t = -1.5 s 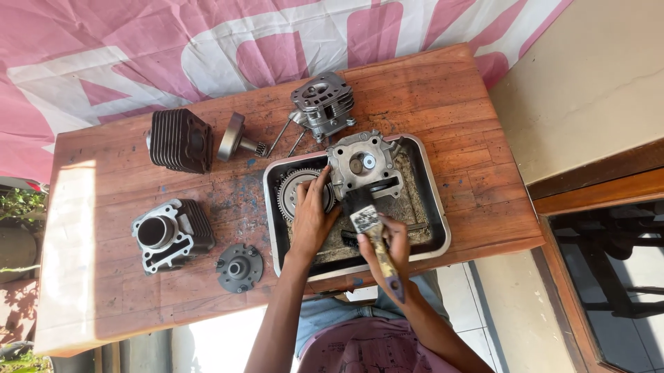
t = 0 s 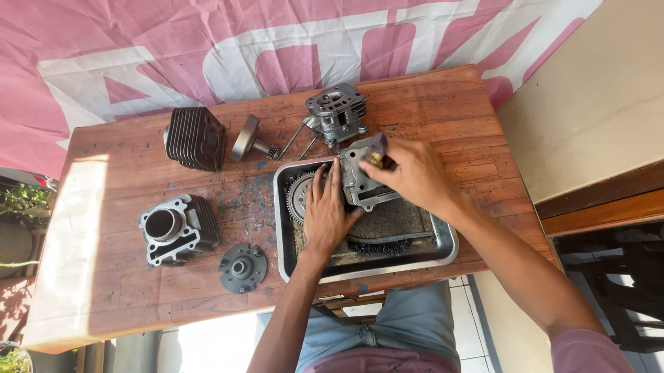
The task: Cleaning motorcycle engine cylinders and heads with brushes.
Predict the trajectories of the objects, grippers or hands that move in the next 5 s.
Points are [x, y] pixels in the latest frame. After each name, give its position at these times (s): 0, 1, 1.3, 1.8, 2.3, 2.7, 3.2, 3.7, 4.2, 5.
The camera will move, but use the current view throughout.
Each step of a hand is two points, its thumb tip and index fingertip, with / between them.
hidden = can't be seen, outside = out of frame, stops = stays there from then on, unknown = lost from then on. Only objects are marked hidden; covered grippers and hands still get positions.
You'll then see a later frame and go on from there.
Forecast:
paintbrush with purple and yellow handle: [376, 153] [417, 127] [440, 149] [442, 155] [441, 159] [442, 155] [416, 138] [423, 148] [457, 162] [439, 173]
grey cylinder head with white valve: [368, 174] [376, 173] [379, 175] [378, 174] [382, 172] [383, 172] [385, 171] [399, 183] [379, 168] [377, 166]
left hand: [362, 208]/[335, 161] [361, 212]/[338, 164] [364, 217]/[339, 165] [361, 217]/[345, 172] [358, 161]/[343, 150] [367, 171]/[343, 148] [357, 169]/[332, 151] [373, 182]/[329, 142] [357, 182]/[317, 149] [353, 177]/[322, 151]
right hand: [365, 164]/[368, 156] [400, 128]/[405, 120] [416, 141]/[416, 142] [419, 144]/[427, 142] [419, 162]/[421, 157] [419, 151]/[424, 152] [401, 141]/[393, 138] [405, 151]/[402, 151] [441, 158]/[442, 158] [424, 166]/[427, 167]

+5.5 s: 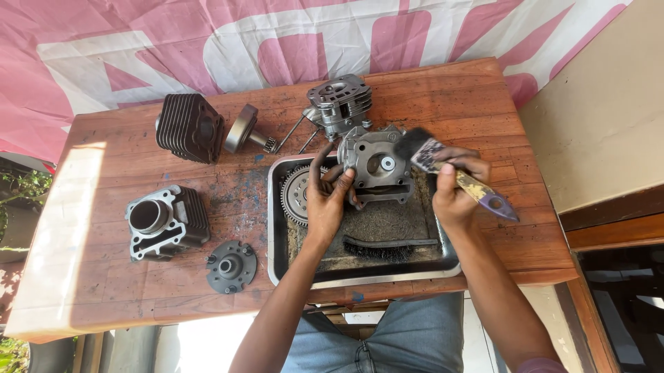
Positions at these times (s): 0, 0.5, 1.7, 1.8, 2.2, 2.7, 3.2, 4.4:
paintbrush with purple and yellow handle: [454, 173] [439, 179] [432, 192] [417, 199] [409, 193] [386, 217] [382, 203] [450, 190]
left hand: [348, 172]/[329, 148] [358, 175]/[324, 137] [357, 198]/[343, 136] [365, 197]/[340, 130] [365, 199]/[340, 134] [369, 196]/[342, 135] [363, 198]/[339, 138] [359, 198]/[350, 138]
right hand: [446, 163]/[454, 165] [426, 169]/[438, 171] [413, 184]/[428, 163] [397, 196]/[403, 175] [392, 187]/[393, 171] [376, 208]/[364, 199] [368, 212]/[359, 197] [438, 182]/[448, 166]

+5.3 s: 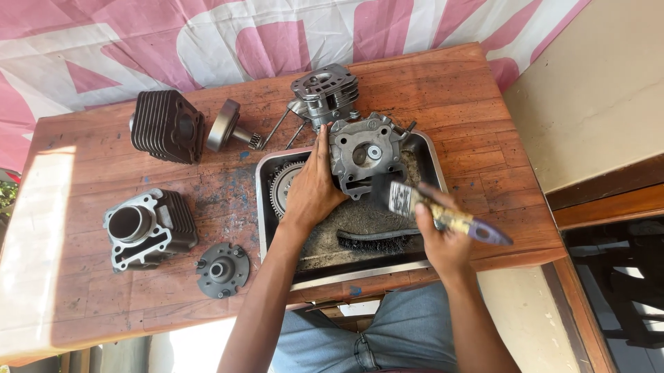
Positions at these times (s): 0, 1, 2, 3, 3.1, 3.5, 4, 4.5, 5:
paintbrush with purple and yellow handle: [436, 211] [415, 252] [463, 220] [440, 232] [427, 226] [376, 240] [437, 196] [416, 182] [431, 184]
right hand: [413, 204]/[416, 190] [399, 256]/[400, 246] [449, 209]/[453, 209] [427, 216]/[429, 212] [413, 213]/[413, 205] [357, 239]/[353, 218] [420, 189]/[428, 182] [401, 171]/[409, 169] [419, 179]/[426, 174]

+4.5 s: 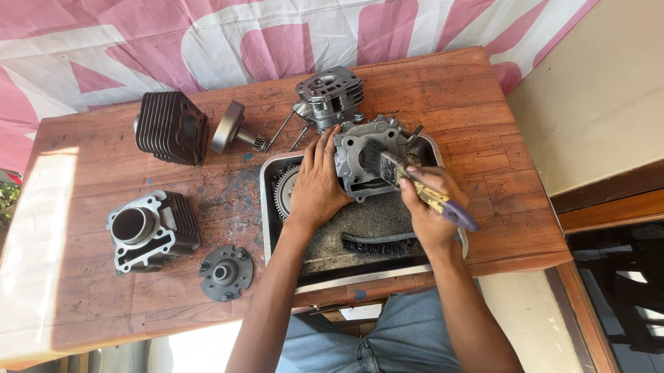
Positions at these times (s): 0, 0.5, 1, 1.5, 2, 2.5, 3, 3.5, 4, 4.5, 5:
paintbrush with purple and yellow handle: [417, 186] [431, 189] [416, 186] [418, 178] [429, 168] [439, 165] [442, 163] [442, 163] [447, 174] [449, 174] [395, 181]
left hand: [353, 199]/[336, 127] [349, 198]/[335, 128] [350, 198]/[335, 129] [347, 196]/[328, 124] [341, 159]/[319, 132] [363, 161]/[318, 131] [358, 162]/[326, 126] [359, 153]/[328, 113] [359, 155]/[329, 124] [360, 156]/[329, 130] [357, 148]/[330, 133]
right hand: [402, 175]/[410, 174] [419, 183]/[427, 178] [401, 185]/[410, 175] [405, 174]/[408, 164] [425, 175]/[423, 160] [444, 171]/[440, 155] [450, 168]/[446, 155] [454, 165]/[449, 153] [440, 171]/[448, 164] [439, 167]/[446, 165] [381, 171]/[386, 159]

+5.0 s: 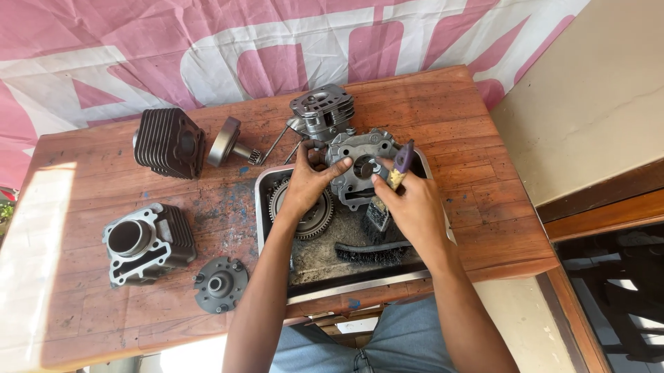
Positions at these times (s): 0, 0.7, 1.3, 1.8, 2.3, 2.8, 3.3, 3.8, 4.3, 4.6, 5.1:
paintbrush with purple and yellow handle: [388, 191] [378, 189] [374, 194] [385, 193] [414, 194] [417, 227] [405, 247] [410, 241] [441, 181] [422, 169] [409, 157]
thin metal engine valve: hidden hidden hidden [365, 177] [379, 178] [383, 214] [372, 232] [346, 227] stops
left hand: [351, 160]/[325, 146] [352, 162]/[327, 149] [352, 165]/[325, 134] [367, 187]/[367, 165] [368, 190]/[360, 156] [373, 212]/[360, 147] [363, 216]/[360, 153] [368, 209]/[366, 153] [372, 208]/[346, 139] [371, 209]/[346, 139] [371, 210]/[337, 136]
right hand: [375, 182]/[379, 170] [365, 181]/[375, 181] [366, 186]/[370, 170] [376, 187]/[379, 166] [404, 190]/[407, 169] [411, 208]/[410, 207] [392, 220]/[408, 239] [405, 221]/[413, 224] [433, 180]/[441, 172] [409, 166]/[416, 160] [392, 154]/[401, 146]

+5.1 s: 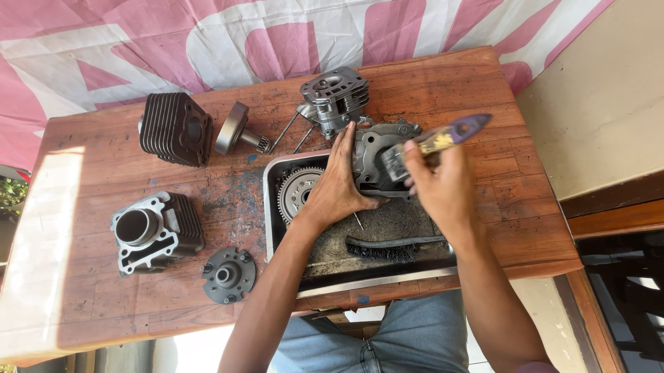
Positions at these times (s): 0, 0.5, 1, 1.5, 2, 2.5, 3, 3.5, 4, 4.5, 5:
paintbrush with purple and yellow handle: [427, 148] [427, 147] [416, 153] [420, 192] [400, 201] [412, 187] [451, 167] [407, 185] [431, 175] [416, 186] [444, 179]
right hand: [410, 145]/[419, 136] [415, 144]/[422, 133] [400, 153]/[406, 145] [406, 182]/[417, 180] [389, 196]/[382, 189] [401, 179]/[394, 170] [442, 162]/[443, 151] [392, 182]/[389, 173] [419, 172]/[419, 156] [402, 182]/[397, 173] [428, 172]/[430, 168]

